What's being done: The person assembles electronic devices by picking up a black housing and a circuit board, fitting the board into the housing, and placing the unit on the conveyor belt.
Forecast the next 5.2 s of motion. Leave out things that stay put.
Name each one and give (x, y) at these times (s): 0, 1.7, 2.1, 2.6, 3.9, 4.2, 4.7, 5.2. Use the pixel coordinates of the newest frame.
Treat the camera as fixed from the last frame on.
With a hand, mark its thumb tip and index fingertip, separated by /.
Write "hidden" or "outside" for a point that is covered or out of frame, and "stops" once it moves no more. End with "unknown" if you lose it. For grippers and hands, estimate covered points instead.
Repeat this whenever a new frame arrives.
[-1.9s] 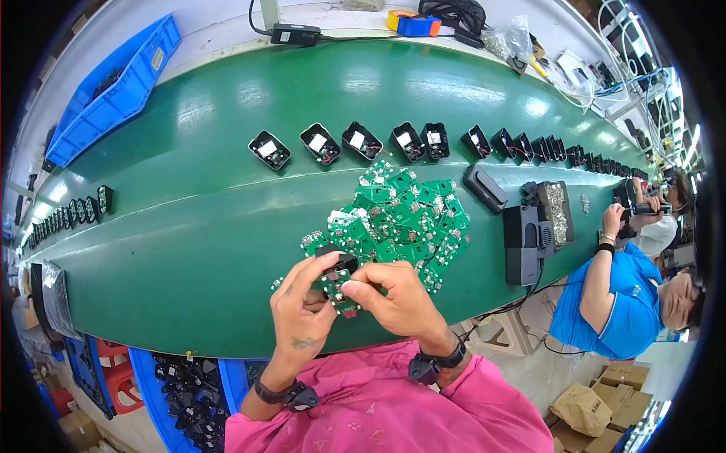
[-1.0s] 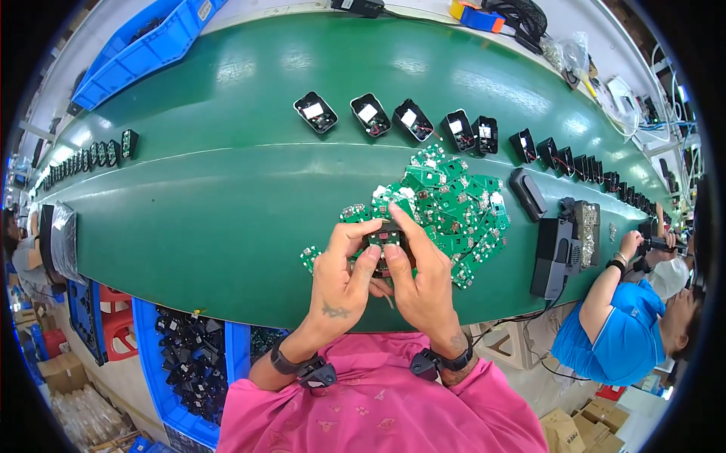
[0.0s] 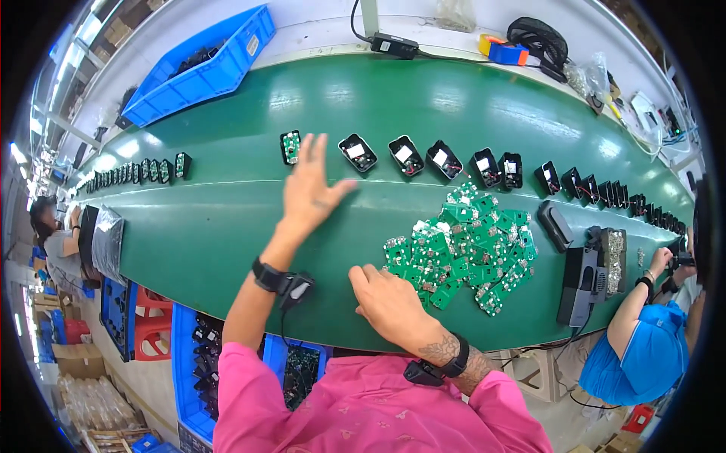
black plastic housing: (357, 153) (406, 255) (394, 250) (411, 256) (418, 255) (418, 255) (417, 250) (428, 258)
green circuit board: hidden (409, 302) (420, 309) (418, 275) (415, 274) (419, 273) (420, 266) (432, 275)
left hand: (348, 177)/(320, 139) (408, 284)/(420, 266) (409, 282)/(413, 276) (417, 296)/(412, 244) (408, 282)/(412, 240) (408, 284)/(418, 243) (405, 274)/(416, 238) (428, 287)/(428, 241)
right hand: (361, 306)/(363, 286) (416, 298)/(408, 277) (436, 298)/(434, 279) (429, 274)/(433, 261) (428, 283)/(433, 280) (430, 284)/(430, 281) (427, 275)/(428, 271) (443, 273)/(442, 276)

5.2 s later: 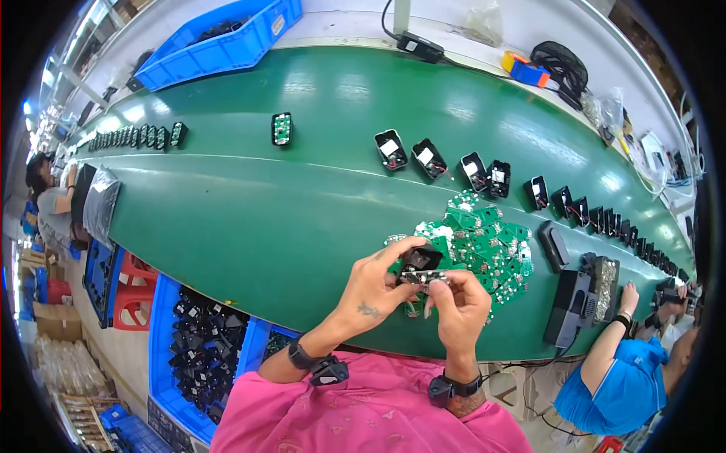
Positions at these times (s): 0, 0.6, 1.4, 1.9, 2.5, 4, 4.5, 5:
black plastic housing: (421, 259) (426, 269) (439, 254) (444, 242) (310, 139) (348, 144) stops
green circuit board: (423, 276) (419, 296) (440, 255) (445, 244) (310, 139) (349, 144) stops
black plastic housing: (390, 149) (390, 149) (390, 149) (390, 149) (390, 149) (446, 222) (456, 234) (454, 239)
green circuit board: hidden hidden hidden hidden hidden (476, 245) (437, 254) (435, 251)
left hand: (416, 289)/(423, 241) (410, 278)/(428, 250) (408, 254)/(408, 234) (408, 246)/(406, 226) (301, 137)/(300, 127) (432, 252)/(435, 250) (429, 261)/(448, 236) (439, 261)/(447, 226)
right hand: (434, 277)/(433, 280) (427, 283)/(432, 302) (425, 254)/(428, 226) (424, 245)/(423, 220) (408, 287)/(416, 262) (491, 247)/(478, 243) (450, 249)/(454, 241) (440, 255)/(441, 246)

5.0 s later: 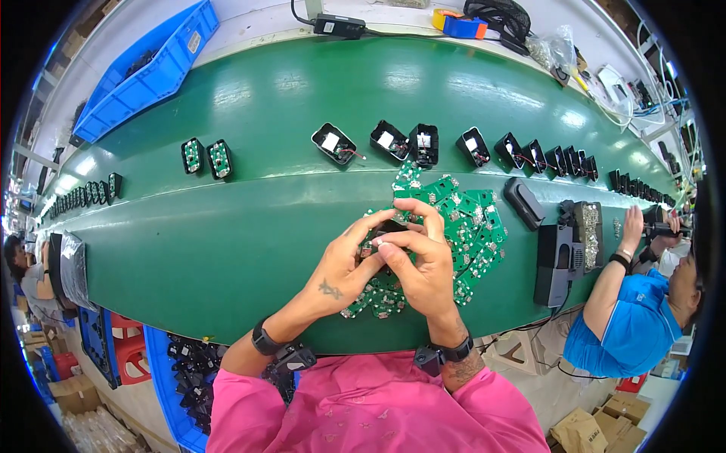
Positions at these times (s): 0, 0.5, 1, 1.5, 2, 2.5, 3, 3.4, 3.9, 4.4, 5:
black plastic housing: (383, 231) (378, 218) (378, 215) (381, 218) (379, 214) (383, 230) (385, 229) (393, 229) (390, 236) (391, 232) (309, 187)
green circuit board: (380, 241) (373, 233) (375, 234) (382, 238) (377, 233) (386, 242) (389, 246) (394, 243) (390, 238) (391, 237) (306, 187)
left hand: (387, 252)/(389, 210) (371, 236)/(371, 195) (368, 236)/(369, 195) (368, 242)/(381, 208) (375, 238)/(369, 197) (379, 252)/(386, 211) (373, 244)/(381, 209) (381, 250)/(388, 214) (380, 234)/(379, 214) (374, 239)/(371, 214) (297, 180)/(297, 164)
right hand: (386, 246)/(385, 235) (391, 241)/(396, 239) (381, 249)/(384, 249) (382, 250)/(385, 251) (390, 239)/(398, 238) (402, 240)/(402, 241) (397, 247)/(406, 263) (399, 239)/(409, 255) (396, 234)/(396, 206) (391, 237)/(391, 207) (411, 212)/(420, 183)

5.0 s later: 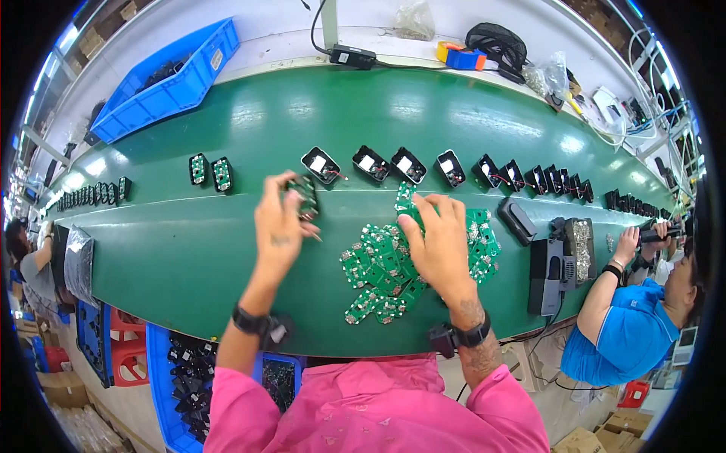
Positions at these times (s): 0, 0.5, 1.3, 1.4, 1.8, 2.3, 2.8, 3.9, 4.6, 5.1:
black plastic housing: (303, 197) (259, 156) stops
green circuit board: (301, 197) (259, 155) stops
black plastic housing: (321, 166) (321, 166) (354, 208) (360, 210) (363, 213) (381, 214) (383, 212) (394, 212) (388, 217) (399, 217)
green circuit board: (405, 197) (392, 207) (386, 238) (382, 232) (376, 231) (378, 229) (384, 226) (389, 231) (397, 226) (397, 235)
left hand: (294, 191)/(294, 177) (280, 162)/(260, 136) (367, 231)/(375, 217) (372, 236)/(380, 220) (379, 247)/(381, 215) (379, 239)/(373, 203) (378, 242)/(369, 203) (381, 242)/(380, 207) (383, 239)/(373, 205) (376, 236)/(379, 203)
right hand: (398, 223)/(408, 195) (391, 216)/(403, 196) (399, 227)/(396, 225) (396, 229)/(394, 226) (389, 225)/(392, 227) (392, 229)/(392, 215) (395, 234)/(395, 228) (399, 241)/(402, 236) (405, 233)/(405, 239) (403, 232)/(407, 242)

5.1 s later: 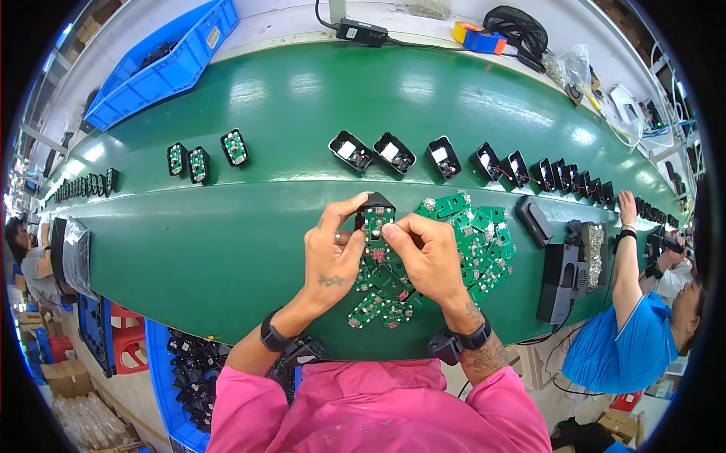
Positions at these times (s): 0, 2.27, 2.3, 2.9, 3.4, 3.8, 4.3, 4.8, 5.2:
black plastic housing: (375, 213) (266, 143) stops
green circuit board: (378, 232) (265, 143) stops
black plastic housing: (352, 152) (352, 152) (354, 146) (383, 193) (393, 207) (401, 206) (410, 218) (409, 201) (412, 209)
green circuit board: hidden (362, 253) (362, 252) (407, 215) (394, 227) (391, 217) (398, 224) (403, 218) (406, 227)
left hand: (357, 231)/(361, 193) (358, 167)/(329, 122) (361, 165)/(334, 122) (382, 218)/(392, 207) (380, 230)/(397, 216) (397, 228)/(390, 184) (405, 233)/(404, 199) (393, 226)/(400, 190) (395, 231)/(412, 201)
right hand: (387, 228)/(393, 240) (370, 267)/(360, 250) (370, 263)/(359, 249) (421, 208)/(413, 197) (408, 220)/(411, 213) (406, 222)/(409, 213) (406, 227)/(405, 219) (408, 231)/(412, 229) (409, 235)/(412, 234)

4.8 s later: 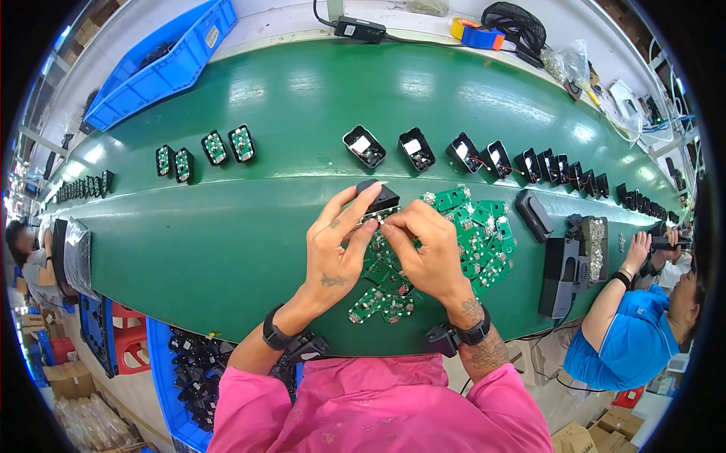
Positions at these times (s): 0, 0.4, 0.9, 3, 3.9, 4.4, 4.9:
black plastic housing: (378, 197) (383, 206) (381, 209) (394, 217) (396, 219) (400, 209) (261, 134)
green circuit board: (381, 215) (385, 225) (386, 225) (393, 220) (396, 220) (399, 211) (261, 134)
green circuit board: (365, 306) (365, 306) (365, 306) (365, 306) (365, 306) (365, 306) (381, 301)
left hand: (371, 224)/(376, 186) (374, 229)/(389, 198) (372, 234)/(386, 205) (387, 211)/(387, 191) (389, 211)/(387, 195) (380, 199)/(379, 185) (261, 123)/(253, 112)
right hand: (387, 229)/(391, 227) (389, 233)/(393, 232) (388, 234)/(391, 232) (402, 218)/(397, 184) (407, 218)/(400, 189) (407, 215)/(405, 188) (396, 295)/(391, 281)

